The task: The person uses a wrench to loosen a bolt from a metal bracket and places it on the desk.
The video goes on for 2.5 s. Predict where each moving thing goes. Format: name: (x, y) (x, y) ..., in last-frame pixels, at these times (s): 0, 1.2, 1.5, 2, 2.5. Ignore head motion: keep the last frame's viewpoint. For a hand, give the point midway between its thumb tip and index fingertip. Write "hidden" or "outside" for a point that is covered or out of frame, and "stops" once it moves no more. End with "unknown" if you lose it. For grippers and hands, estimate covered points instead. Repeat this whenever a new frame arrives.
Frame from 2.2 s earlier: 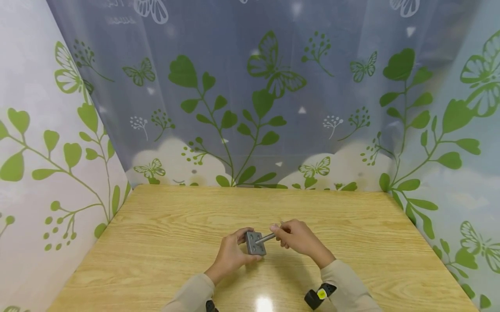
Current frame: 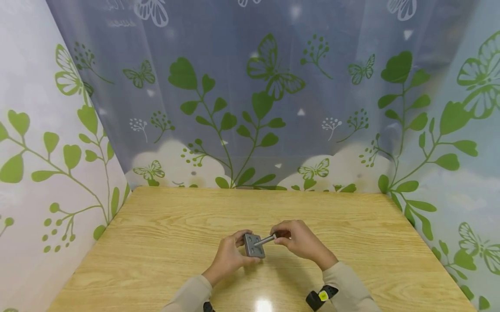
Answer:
square gray metal bracket with holes: (254, 246) (233, 248) stops
long silver bolt: (266, 240) (273, 252) (274, 255) (271, 257) (270, 257)
left hand: (256, 241) (235, 242) stops
right hand: (271, 233) (280, 245) (280, 250) stops

